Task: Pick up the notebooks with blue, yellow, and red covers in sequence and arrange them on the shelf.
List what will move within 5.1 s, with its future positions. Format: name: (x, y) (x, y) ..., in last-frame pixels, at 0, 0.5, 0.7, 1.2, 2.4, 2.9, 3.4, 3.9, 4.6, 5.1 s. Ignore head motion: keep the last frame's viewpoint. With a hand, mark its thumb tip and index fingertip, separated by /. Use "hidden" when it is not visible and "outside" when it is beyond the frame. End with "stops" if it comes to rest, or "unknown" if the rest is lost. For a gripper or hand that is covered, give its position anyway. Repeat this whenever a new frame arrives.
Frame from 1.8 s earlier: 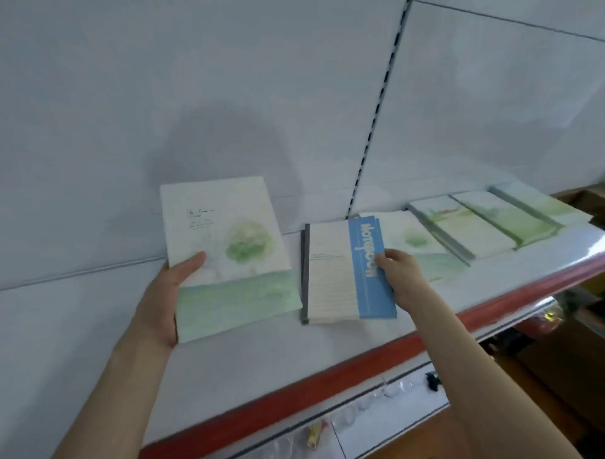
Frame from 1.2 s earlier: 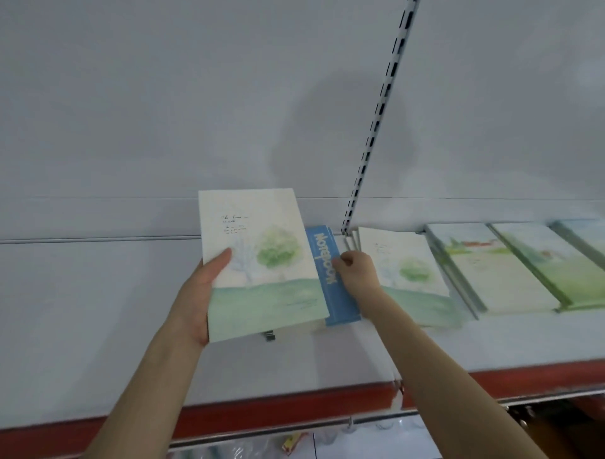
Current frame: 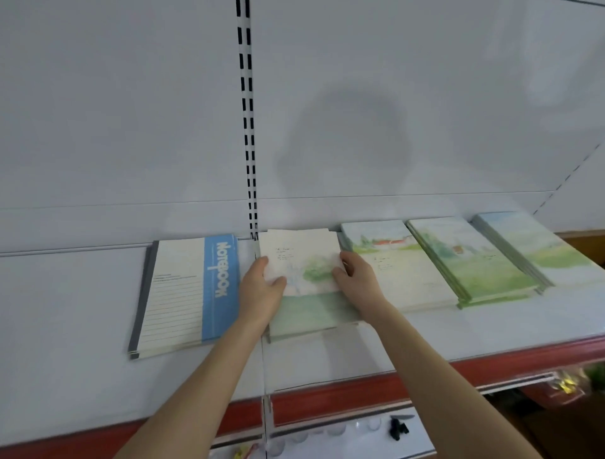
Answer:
left hand: (281, 275)/(264, 253) (285, 265)/(271, 246) (286, 270)/(279, 256) (198, 327)/(188, 322) unknown
right hand: (338, 271)/(336, 270) (344, 265)/(337, 263) (339, 256)/(338, 251) (230, 224)/(233, 204) unknown

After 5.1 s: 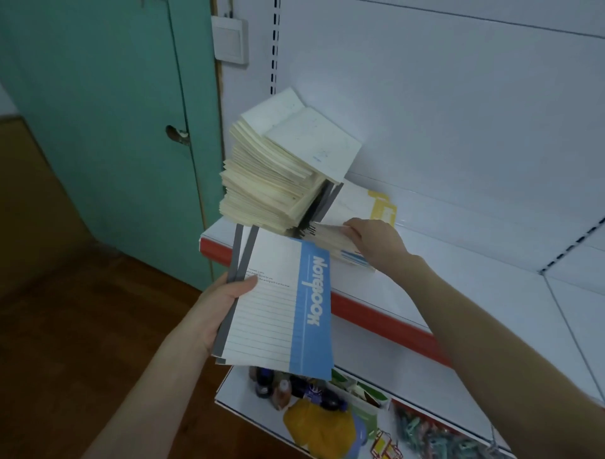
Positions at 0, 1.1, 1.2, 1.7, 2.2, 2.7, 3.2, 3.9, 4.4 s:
blue-striped notebooks: (277, 300) (252, 360) (254, 359) (278, 322) (576, 358) outside outside outside outside
yellow-striped notebooks: (357, 210) (283, 299) (288, 297) (341, 322) outside outside outside outside outside
left hand: (263, 278)/(267, 269) (254, 273)/(262, 273) (248, 263)/(266, 271) (303, 314)/(306, 296) outside/(602, 350) outside outside outside outside
right hand: (345, 223)/(348, 229) (333, 244)/(346, 259) (310, 292)/(319, 298) (381, 313)/(389, 305) outside outside outside outside outside

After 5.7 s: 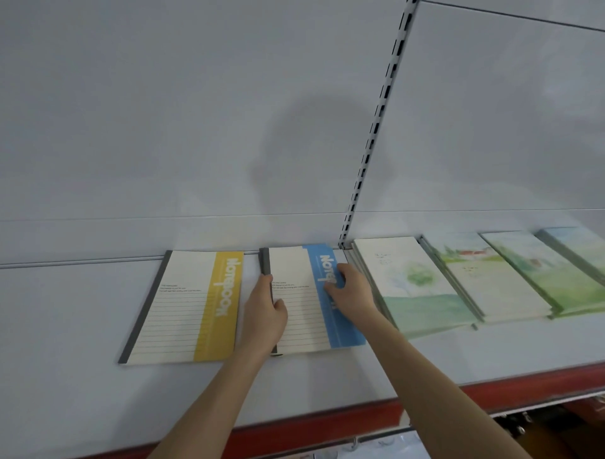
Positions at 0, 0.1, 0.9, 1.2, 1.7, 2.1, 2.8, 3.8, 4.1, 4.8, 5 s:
left hand: (276, 296)/(278, 274) (278, 294)/(279, 273) outside unknown
right hand: (328, 283)/(331, 279) (330, 281)/(333, 278) (23, 265)/(44, 229) outside unknown

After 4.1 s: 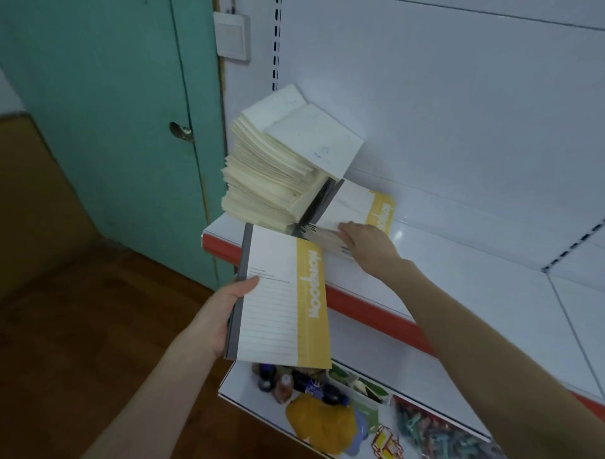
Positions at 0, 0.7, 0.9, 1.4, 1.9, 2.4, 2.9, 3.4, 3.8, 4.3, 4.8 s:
yellow-striped notebooks: (281, 296) (285, 301) (274, 299) (321, 319) outside outside outside outside outside outside hidden
left hand: (266, 279)/(277, 282) (271, 285)/(279, 287) (258, 283)/(264, 281) (310, 300)/(317, 299) outside outside outside outside outside outside (455, 358)/(404, 314)
right hand: (341, 229)/(343, 231) (341, 238)/(346, 223) (345, 234)/(351, 240) (316, 377)/(320, 338) outside outside outside outside outside outside (436, 281)/(427, 253)

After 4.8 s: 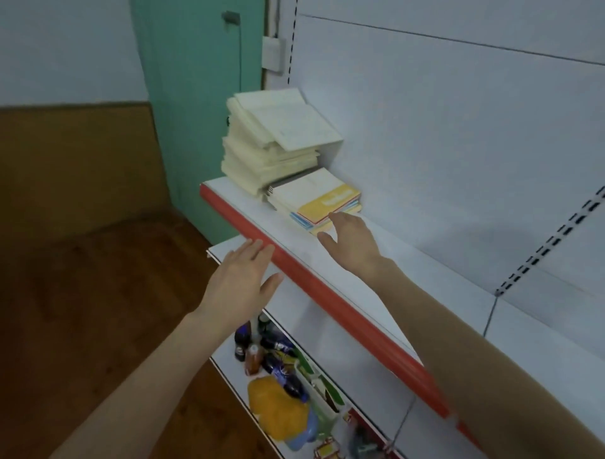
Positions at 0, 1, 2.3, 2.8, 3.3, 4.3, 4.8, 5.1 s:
yellow-striped notebooks: (314, 193) (271, 191) (235, 232) (214, 234) (226, 228) (212, 229) (207, 231) (223, 227)
left hand: (286, 266)/(272, 235) (231, 176)/(244, 192) (224, 209)/(235, 207) (201, 207)/(214, 211) (215, 207)/(221, 212) (195, 208)/(205, 205) (193, 217)/(203, 217) (194, 208)/(209, 204)
right hand: (321, 231)/(331, 215) (237, 190)/(251, 201) (235, 210)/(242, 205) (304, 207)/(301, 199) (194, 236)/(207, 250) (275, 192)/(282, 195) (159, 247)/(178, 244) (226, 219)/(237, 216)

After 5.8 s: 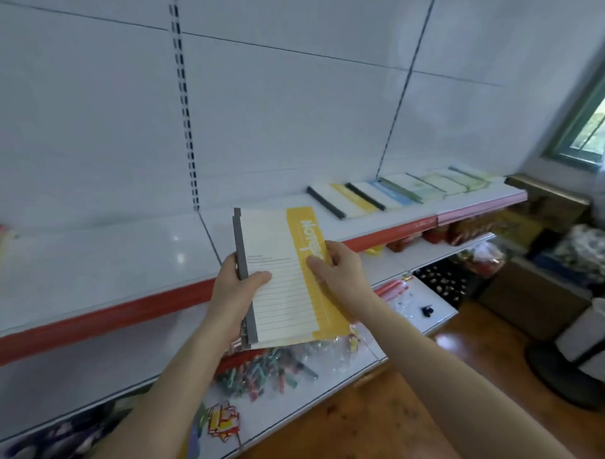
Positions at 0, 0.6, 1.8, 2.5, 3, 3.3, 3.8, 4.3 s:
yellow-striped notebooks: (290, 275) (360, 212) (350, 200) hidden hidden hidden hidden hidden
left hand: (268, 272)/(257, 252) (344, 206)/(335, 198) (338, 195)/(328, 192) (183, 261)/(145, 265) outside outside outside outside
right hand: (309, 257)/(311, 250) (373, 199)/(378, 197) (353, 185)/(354, 191) (157, 221)/(149, 207) outside outside outside outside

